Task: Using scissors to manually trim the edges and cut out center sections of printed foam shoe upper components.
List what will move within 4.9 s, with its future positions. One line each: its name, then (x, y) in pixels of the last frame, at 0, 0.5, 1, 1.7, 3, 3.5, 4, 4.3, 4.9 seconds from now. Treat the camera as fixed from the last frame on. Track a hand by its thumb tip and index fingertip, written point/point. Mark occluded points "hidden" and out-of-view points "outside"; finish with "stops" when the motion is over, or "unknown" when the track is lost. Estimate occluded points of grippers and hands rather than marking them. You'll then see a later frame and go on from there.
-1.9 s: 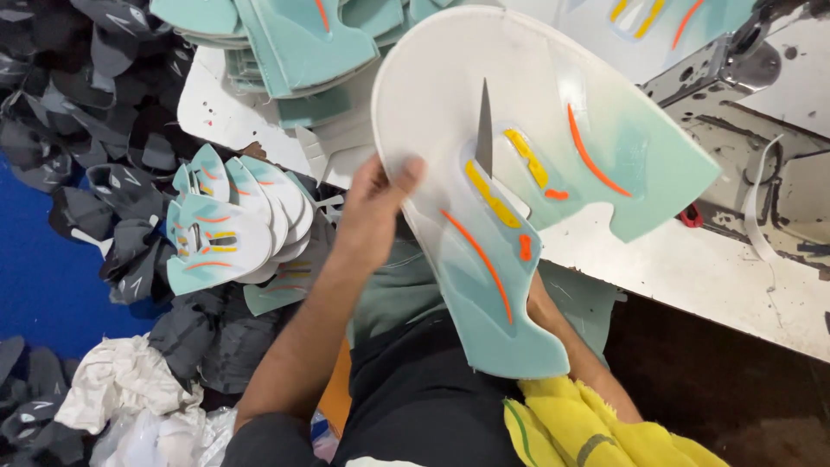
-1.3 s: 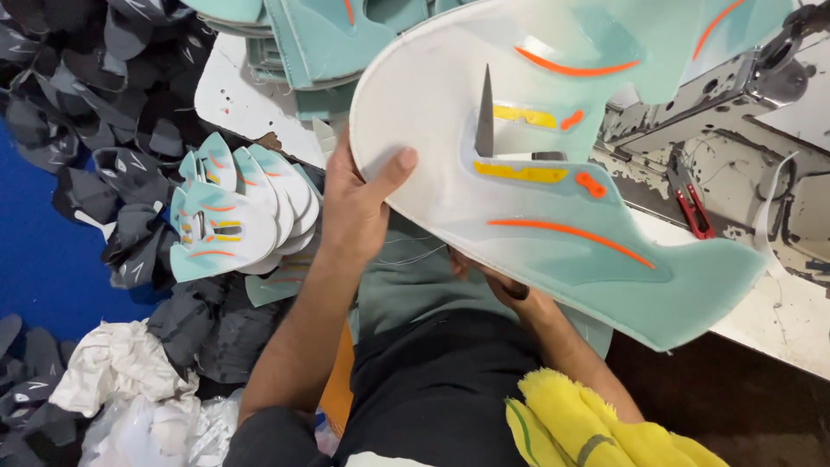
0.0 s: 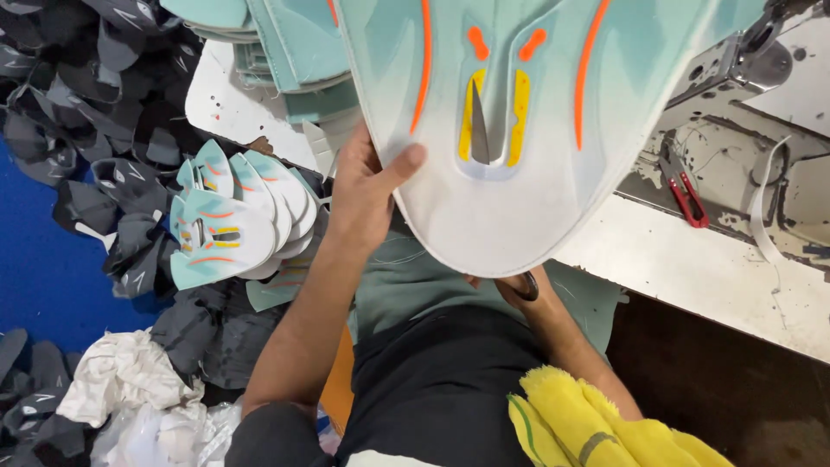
large black-handled scissors: (481, 143) (485, 144) (495, 161) (503, 181) (503, 171) (495, 130) (507, 197) (504, 194) (510, 229)
mint and white foam shoe upper: (499, 104) (489, 106) (499, 124) (510, 155) (495, 200) (551, 71) (739, 33) stops
mint and white foam shoe upper: (305, 36) (305, 36) (305, 36) (305, 36) (305, 36) (305, 36) (305, 36) outside (447, 32)
left hand: (429, 162)/(422, 123) (421, 145)/(419, 120) (439, 161)/(435, 138) (452, 181)/(455, 160) (434, 180)/(446, 148) (428, 71)/(406, 33) outside outside (391, 120)/(369, 75)
right hand: (485, 262)/(474, 243) (489, 265)/(476, 254) (485, 256)/(470, 250) (504, 251)/(495, 249) (480, 237)/(474, 241) (489, 235)/(484, 241) (490, 237)/(489, 246) (485, 232)/(484, 244) (491, 271)/(478, 257)

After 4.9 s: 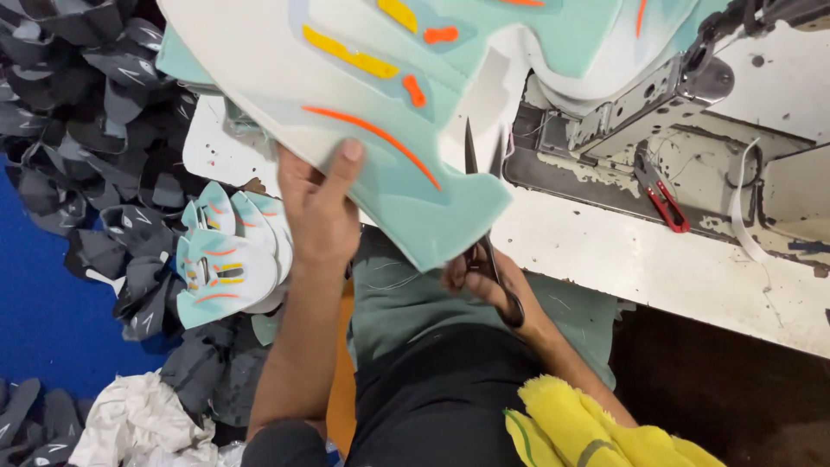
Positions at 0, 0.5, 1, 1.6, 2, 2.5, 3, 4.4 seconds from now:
large black-handled scissors: (485, 240) (491, 197) (495, 205) (504, 216) (497, 224) (485, 216) (487, 223) (463, 193)
mint and white foam shoe upper: (383, 65) (439, 94) (451, 108) (484, 133) (482, 146) (470, 148) (473, 163) (447, 174)
left hand: (355, 145)/(334, 106) (413, 180)/(396, 143) (420, 187)/(411, 154) (413, 180)/(414, 152) (410, 182)/(413, 150) (409, 137)/(396, 105) (419, 166)/(406, 126) (391, 165)/(385, 124)
right hand: (470, 281)/(457, 269) (463, 258)/(464, 231) (478, 256)/(478, 247) (502, 272)/(502, 270) (488, 276)/(494, 269) (480, 268)/(478, 272) (475, 273)/(478, 275) (461, 263)/(452, 233)

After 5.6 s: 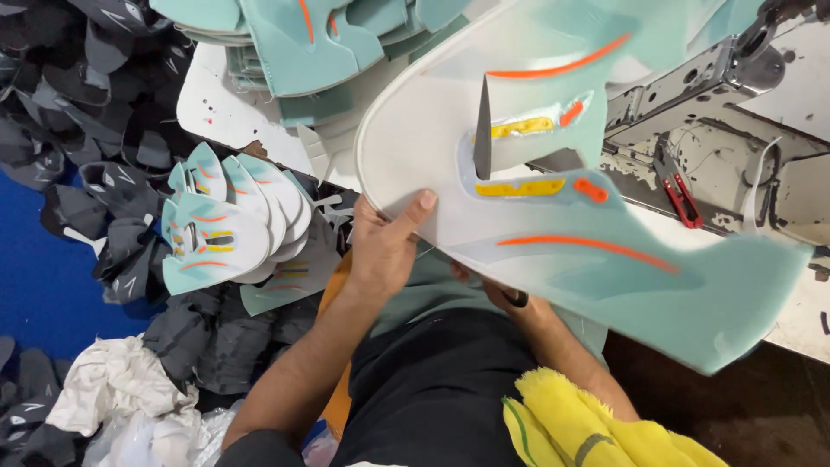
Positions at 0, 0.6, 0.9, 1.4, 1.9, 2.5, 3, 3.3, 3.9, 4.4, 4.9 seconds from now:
large black-handled scissors: (484, 158) (495, 157) (500, 161) (512, 166) (515, 173) (512, 194) (509, 184) (510, 178) (509, 230) (517, 199) (509, 196)
mint and white foam shoe upper: (532, 162) (564, 140) (570, 135) (549, 123) (546, 156) (548, 174) (518, 198) (511, 205) (597, 32) outside outside
mint and white foam shoe upper: (311, 36) (311, 36) (311, 36) (311, 36) (311, 36) (311, 36) (311, 36) (311, 36) (311, 36) (311, 36) outside
left hand: (429, 200)/(422, 171) (451, 196)/(438, 145) (461, 180)/(449, 130) (465, 167)/(457, 135) (475, 192)/(475, 168) (468, 186)/(470, 170) (450, 185)/(455, 166) (443, 184)/(452, 167) (442, 8)/outside (560, 20)/outside outside
right hand: (464, 261)/(458, 253) (482, 257)/(475, 257) (490, 259)/(487, 241) (491, 253)/(483, 246) (491, 248)/(485, 240) (509, 253)/(503, 244) (512, 253)/(507, 243) (495, 241)/(490, 228) (498, 243)/(495, 241) (497, 237)/(495, 248) (490, 237)/(488, 246)

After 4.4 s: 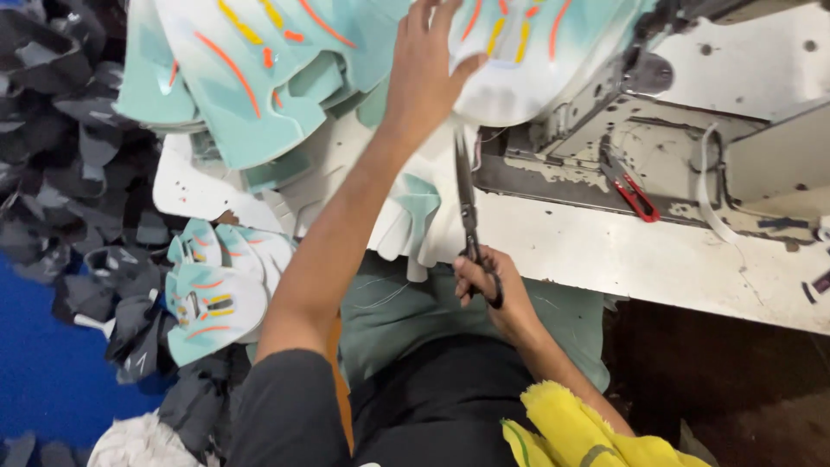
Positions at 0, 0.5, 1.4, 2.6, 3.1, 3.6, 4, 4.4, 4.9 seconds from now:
large black-handled scissors: (471, 223) (463, 221) (467, 288) (476, 232) (473, 234) (472, 235) (452, 240) (461, 239) (462, 237)
mint and white foam shoe upper: (266, 45) (274, 35) (375, 120) (435, 158) (451, 165) (453, 172) (435, 180) (445, 190) (443, 201)
left hand: (479, 57)/(447, 3) (287, 61)/(171, 47) (344, 190)/(314, 153) (386, 204)/(372, 170) (386, 191)/(379, 144) (389, 197)/(386, 157) (382, 173)/(365, 138) (388, 192)/(375, 157) (390, 182)/(381, 148)
right hand: (457, 262)/(459, 273) (451, 262)/(452, 271) (448, 303)/(435, 267) (467, 275)/(464, 270) (476, 285)/(478, 284) (469, 285)/(475, 285) (452, 290)/(445, 284) (454, 289)/(456, 288) (455, 288)/(453, 284)

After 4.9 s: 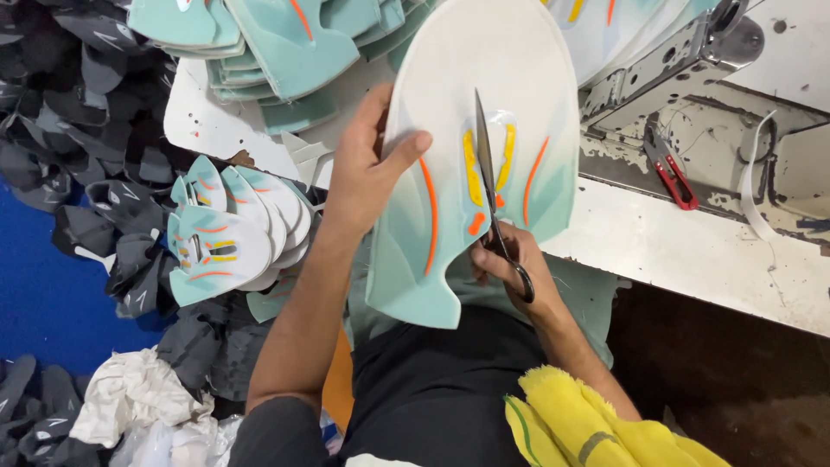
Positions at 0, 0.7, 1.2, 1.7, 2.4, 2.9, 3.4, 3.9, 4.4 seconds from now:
large black-handled scissors: (492, 205) (479, 185) (467, 133) (459, 139) (458, 157) (453, 149) (467, 138) (491, 170) (492, 177)
mint and white foam shoe upper: (482, 162) (478, 172) (494, 160) (483, 148) (483, 144) (446, 111) (449, 108) (480, 150) (490, 169)
left hand: (428, 136)/(419, 98) (411, 159)/(406, 125) (403, 178)/(398, 147) (392, 181)/(381, 144) (391, 167)/(380, 122) (400, 168)/(398, 143) (404, 152)/(401, 128) (431, 182)/(433, 159) (441, 196)/(443, 173)
right hand: (481, 257)/(477, 253) (472, 259)/(457, 235) (453, 247)/(444, 224) (451, 254)/(446, 242) (461, 260)/(454, 250) (466, 258)/(459, 246) (470, 263)/(469, 244) stops

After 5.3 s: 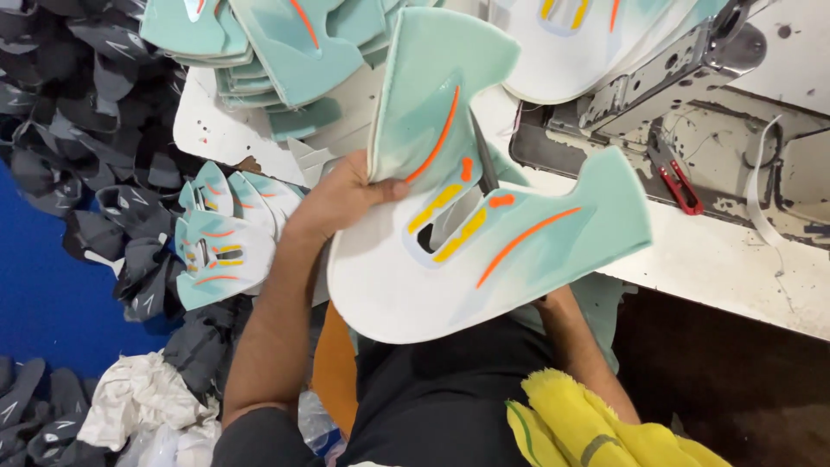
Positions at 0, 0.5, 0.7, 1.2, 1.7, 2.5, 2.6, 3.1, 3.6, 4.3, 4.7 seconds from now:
large black-handled scissors: (489, 175) (499, 171) (509, 244) (504, 201) (467, 224) (478, 185) (475, 185) (488, 175) (491, 194) (493, 202) (494, 204)
mint and white foam shoe upper: (467, 205) (489, 195) (502, 76) (624, 0) stops
mint and white foam shoe upper: (309, 39) (309, 39) (309, 39) (309, 39) (310, 3) (371, 39) (377, 48) (408, 70) (441, 99) (453, 119) (459, 128)
left hand: (407, 188)/(418, 166) (417, 181)/(421, 146) (402, 85)/(388, 41) outside (312, 65)/(226, 35) (354, 132)/(338, 96) (362, 136)/(347, 104) (392, 146)/(385, 119) (407, 161)/(403, 136) (405, 144)/(402, 117) (412, 154)/(413, 129)
right hand: (473, 263)/(473, 256) (477, 252)/(477, 251) (480, 240)/(481, 248) (489, 233)/(491, 246) (455, 254)/(458, 266) (461, 273)/(449, 243) (461, 272)/(450, 234) (463, 242)/(465, 225) (480, 238)/(478, 236) (493, 260)/(497, 258) (489, 259)/(496, 257)

